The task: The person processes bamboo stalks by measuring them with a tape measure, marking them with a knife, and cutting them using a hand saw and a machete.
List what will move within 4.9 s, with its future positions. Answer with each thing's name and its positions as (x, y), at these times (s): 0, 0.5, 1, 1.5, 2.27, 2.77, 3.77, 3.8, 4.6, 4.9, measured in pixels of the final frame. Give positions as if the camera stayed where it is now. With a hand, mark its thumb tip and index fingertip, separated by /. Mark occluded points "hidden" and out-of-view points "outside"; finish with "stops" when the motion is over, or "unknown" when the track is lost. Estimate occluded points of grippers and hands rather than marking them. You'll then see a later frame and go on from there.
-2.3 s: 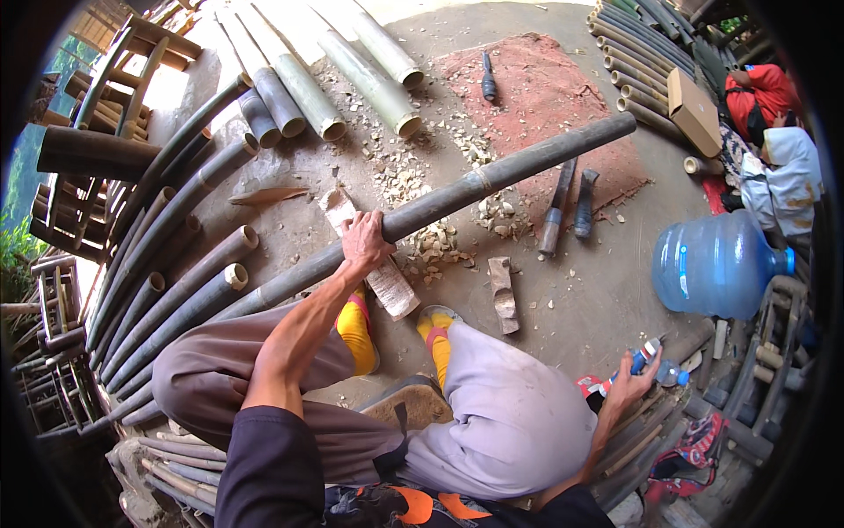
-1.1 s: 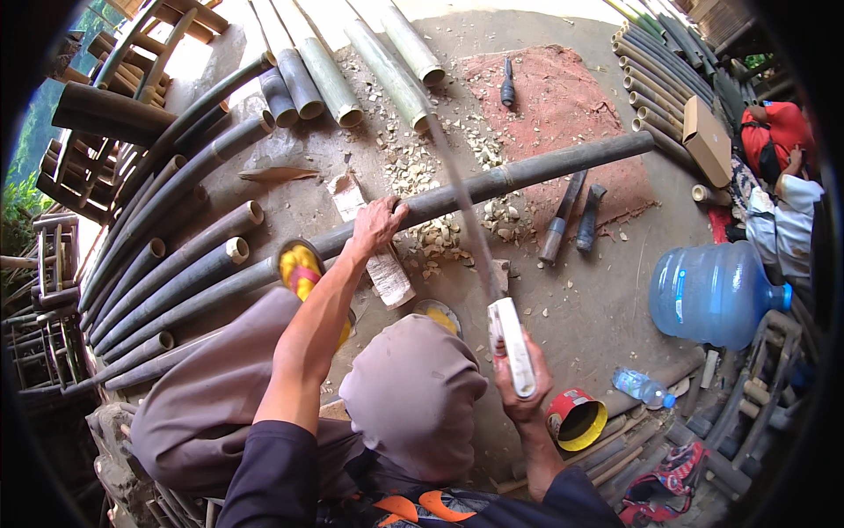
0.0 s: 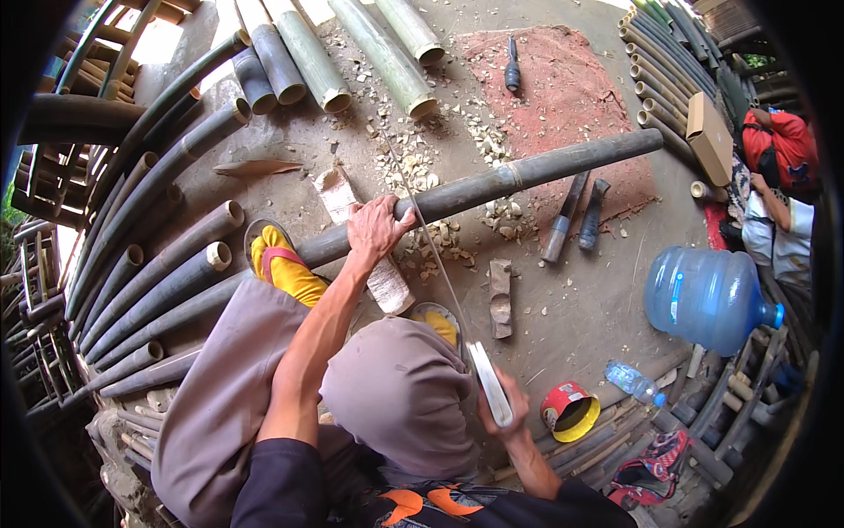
hand saw with white handle: (448, 284) (459, 321) (460, 331) (459, 314) (444, 283) (452, 303) (457, 327) (459, 327) (429, 236) (452, 292)
left hand: (415, 210)/(396, 203) (412, 212)/(392, 206) (407, 231)/(391, 212) (399, 231)/(392, 211) (395, 235)/(388, 213) (395, 232)/(388, 211) (389, 230)/(382, 210) (390, 230)/(384, 211) stops
right hand: (481, 393)/(493, 364) (489, 407)/(496, 380) (488, 415)/(499, 385) (487, 398)/(494, 371) (470, 365)/(481, 336) (477, 381)/(485, 354) (473, 382)/(481, 355) (477, 384)/(484, 358) (446, 315)/(455, 285) (469, 358)/(477, 335)

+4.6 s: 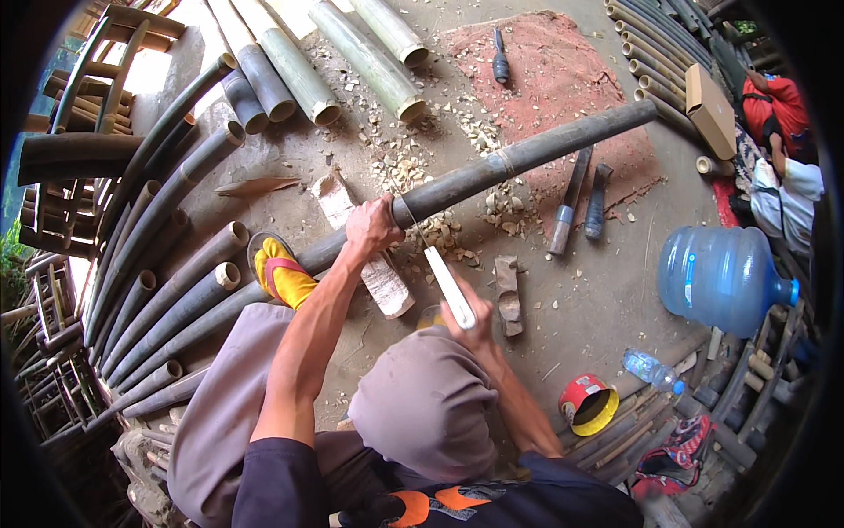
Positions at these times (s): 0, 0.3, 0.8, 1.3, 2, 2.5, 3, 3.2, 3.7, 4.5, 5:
long dark bamboo pole: (378, 224) (386, 226) (379, 229) (377, 231) (249, 292) (249, 292) (249, 292) (249, 292) (249, 292) (235, 316) (224, 335)
short dark bamboo section: hidden hidden hidden hidden (532, 154) (544, 179) (452, 75) (439, 54) stops
hand saw with white handle: (425, 242) (455, 295) (454, 295) (452, 289) (595, 269) (593, 314) (589, 304) (586, 303) (576, 313) stops
left hand: (391, 235)/(384, 217) (396, 234)/(388, 213) (394, 238)/(387, 216) (394, 236)/(387, 214) (437, 216)/(424, 172) (475, 274)/(470, 259) (470, 152)/(448, 144) (413, 163)/(408, 138) (266, 367)/(264, 338) (212, 322)/(224, 312) (216, 335)/(222, 332)
right hand: (452, 318)/(458, 286) (479, 358)/(484, 334) (481, 361)/(485, 339) (482, 361)/(486, 340) (560, 361)/(574, 346) (548, 379)/(571, 370) (530, 371)/(552, 354) (524, 370)/(545, 349) (481, 271)/(480, 239) (438, 244)/(411, 214) (474, 262)/(459, 228)

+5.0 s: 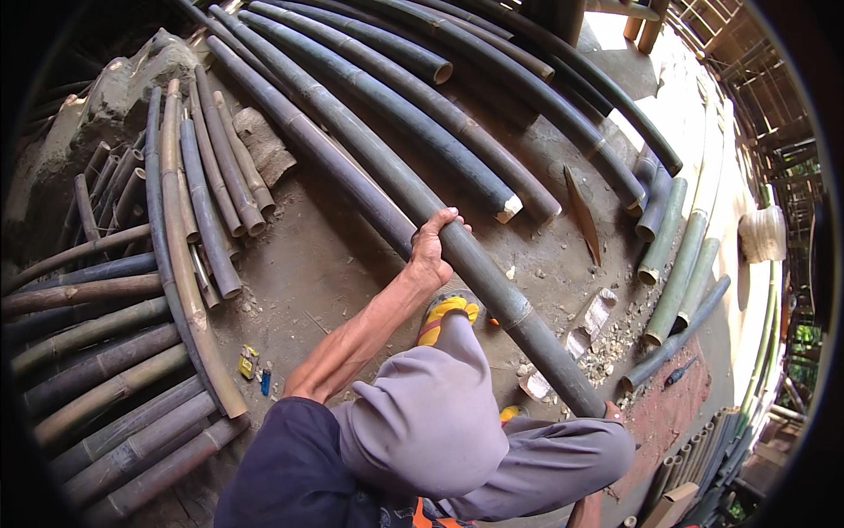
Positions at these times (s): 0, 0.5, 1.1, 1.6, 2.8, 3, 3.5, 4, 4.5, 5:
long dark bamboo pole: (415, 201) (414, 163) (376, 136) (384, 83) stops
tan bamboo pole: (181, 257) (181, 257) (181, 257) (170, 243) (427, 248) (451, 291) (542, 291) (521, 289) (526, 317) (517, 304)
tape measure: (497, 308) (497, 308) (497, 308) (497, 308) (497, 308) (497, 308) (497, 308) (497, 308) (502, 327) (507, 345)
left hand: (451, 214)/(448, 217) (450, 175)/(449, 180) (464, 207)/(464, 210) (222, 274)/(189, 260) (471, 327)/(476, 314) (398, 262)/(421, 230) (501, 276)/(526, 260) (540, 311)/(559, 296) (522, 328)/(544, 314) (492, 357)/(513, 336)
right hand: (576, 427)/(596, 408) (569, 404)/(590, 381) (547, 310)/(560, 275) (565, 375)/(572, 359) (580, 390)/(585, 350) (593, 432)/(597, 402) (593, 441)/(606, 431) (516, 403)/(535, 393) (507, 384)/(539, 380) (523, 401)/(539, 392)

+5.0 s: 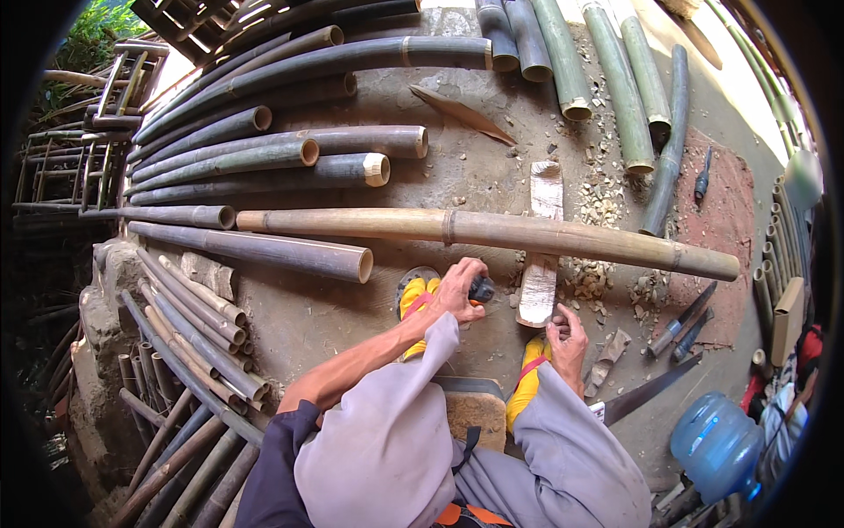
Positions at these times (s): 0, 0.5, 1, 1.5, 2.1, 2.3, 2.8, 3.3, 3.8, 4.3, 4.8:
tape measure: (481, 288) (518, 322) (499, 333) (498, 345) (500, 323) (520, 321) (500, 291) (456, 270) (420, 239) (421, 240) (432, 246)
curved knife with black handle: (691, 335) (691, 335) (691, 335) (691, 335) (691, 335) (691, 335) (691, 335) (691, 335) (698, 331) (696, 326) (545, 239)
left hand: (480, 305)/(486, 272) (513, 347)/(539, 297) (502, 335)/(518, 303) (512, 339)/(514, 307) (497, 309)/(488, 312) (525, 302)/(518, 306) (510, 273)/(497, 277) (478, 254)/(469, 240) (436, 233)/(420, 212) (440, 232)/(425, 211) (449, 236)/(433, 213)
right hand: (548, 325)/(561, 305) (524, 321)/(521, 312) (538, 320)/(534, 309) (508, 348)/(512, 333) (665, 323)/(656, 315) (660, 294)/(643, 294) (699, 264)/(688, 272) (704, 284)/(695, 288) (682, 336)/(694, 338) (689, 319)/(694, 308) (549, 254)/(555, 241)

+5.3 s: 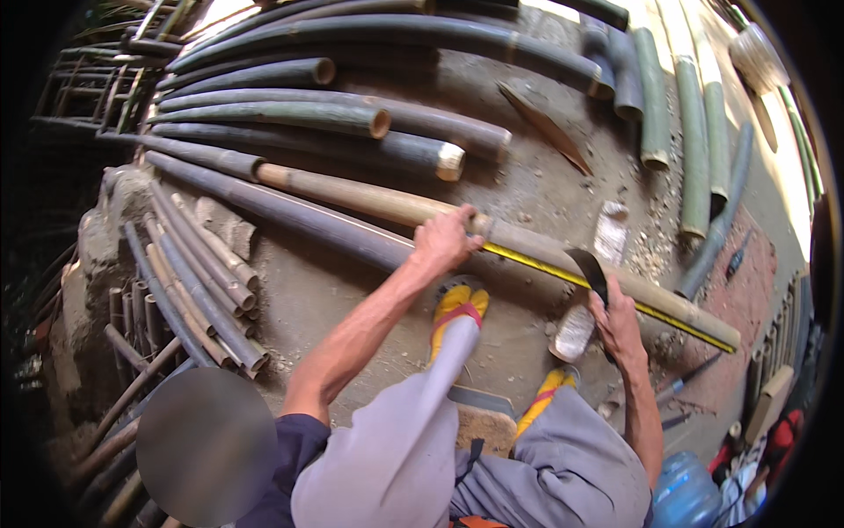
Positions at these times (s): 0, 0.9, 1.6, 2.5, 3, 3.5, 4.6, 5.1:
tape measure: (464, 246) (466, 246) (469, 246) (470, 245) (463, 252) (491, 332) (459, 283) (508, 270)
curved knife with black handle: (596, 282) (534, 261) (556, 267) (550, 266) (673, 218) (729, 341) (688, 349) (678, 359)
left hand: (480, 241)/(469, 213) (475, 240)/(465, 214) (476, 241)/(466, 215) (473, 240)/(463, 213) (482, 249)/(474, 218) (512, 321)/(506, 333) (452, 275)/(445, 262) (485, 257)/(500, 225)
right hand: (592, 295)/(599, 282) (537, 274)/(549, 265) (558, 281)/(571, 275) (553, 281)/(564, 270) (668, 213)/(669, 211) (735, 332)/(734, 317) (680, 343)/(691, 344) (625, 346)/(640, 338)

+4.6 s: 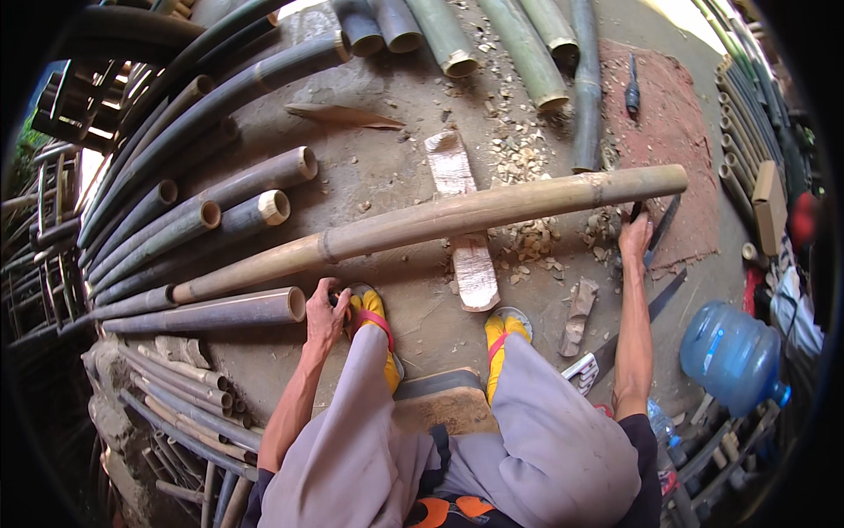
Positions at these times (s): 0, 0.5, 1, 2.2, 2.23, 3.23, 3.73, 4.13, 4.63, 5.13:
hand saw with white handle: (611, 347) (611, 347) (611, 347) (653, 371) (655, 371) (616, 326) (597, 298) (577, 323) (590, 311) (605, 325)
tan bamboo pole: (429, 220) (425, 226) (475, 199) (480, 164) (479, 162) (481, 179) (485, 183) (487, 186) (487, 186) (482, 174)
tape measure: (332, 302) (345, 275) (345, 275) hidden hidden hidden hidden hidden hidden hidden
curved knife with black handle: (637, 214) (627, 233) stops
left hand: (347, 291)/(336, 283) (357, 262)/(352, 227) (475, 228)/(476, 188) (409, 228)/(409, 198) (409, 228)/(410, 196) (504, 198)/(488, 181) (507, 200)/(489, 183) (510, 201)/(492, 183) (499, 217)/(489, 184) (484, 218)/(484, 186)
right hand: (626, 214)/(639, 206) (555, 256)/(568, 237) (492, 299)/(510, 269) (586, 401)/(597, 399) (590, 404)/(600, 403) (533, 385)/(561, 362) (523, 383)/(547, 355) (530, 399)/(549, 373) (530, 374)/(548, 348) (517, 398)/(541, 373)

